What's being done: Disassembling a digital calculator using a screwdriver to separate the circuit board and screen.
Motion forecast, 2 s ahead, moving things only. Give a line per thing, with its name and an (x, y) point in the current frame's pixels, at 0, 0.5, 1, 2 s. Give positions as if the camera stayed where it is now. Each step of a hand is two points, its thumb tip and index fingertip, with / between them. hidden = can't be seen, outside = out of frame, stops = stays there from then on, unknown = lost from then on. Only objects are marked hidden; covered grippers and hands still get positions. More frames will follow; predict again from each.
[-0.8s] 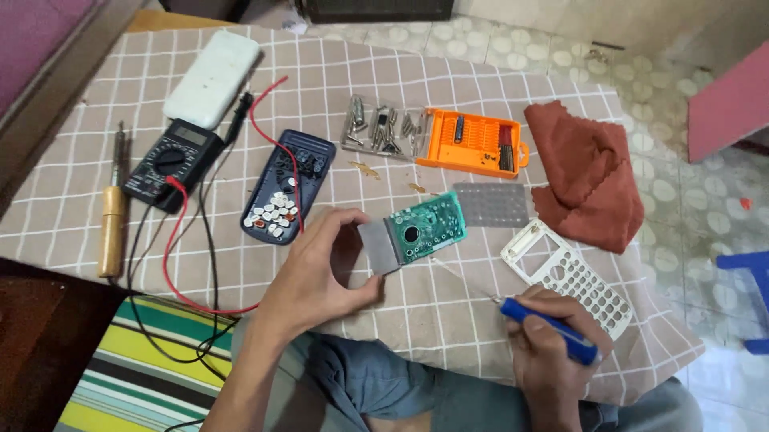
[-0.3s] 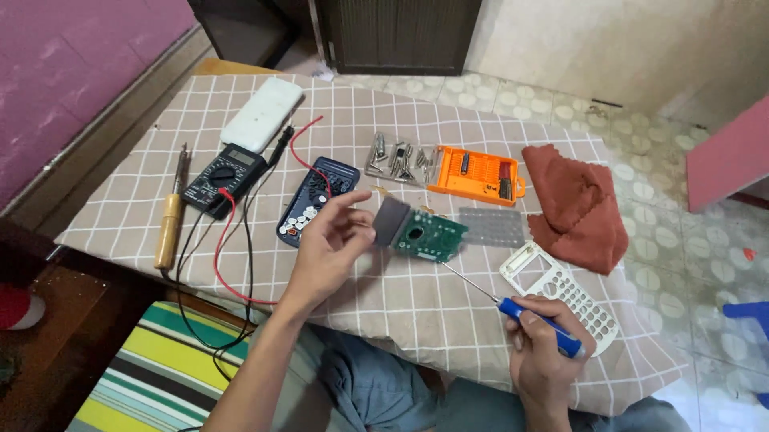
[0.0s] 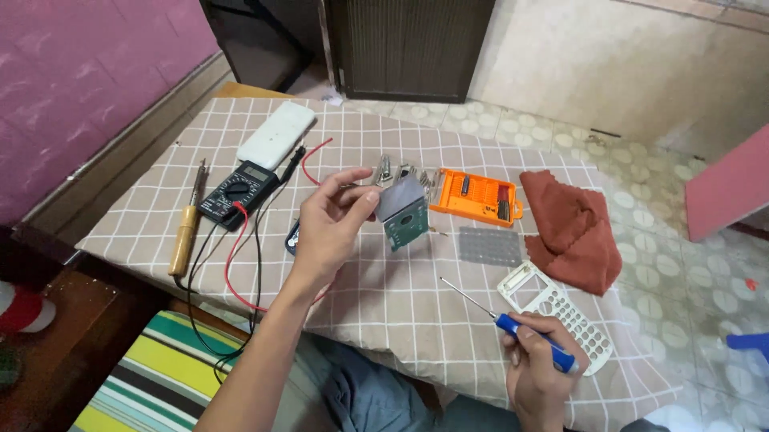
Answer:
green circuit board with attached grey screen: (405, 217) (404, 255) (403, 272) (409, 277)
blue-handled screwdriver: (512, 328) (528, 310) (520, 310) (513, 313)
left hand: (373, 200)/(372, 174) (387, 203)/(392, 187) (410, 232)/(402, 215) (382, 244)/(395, 205)
right hand: (527, 334)/(515, 323) (535, 318)/(533, 304) (525, 318)/(521, 302) (525, 320)/(517, 306)

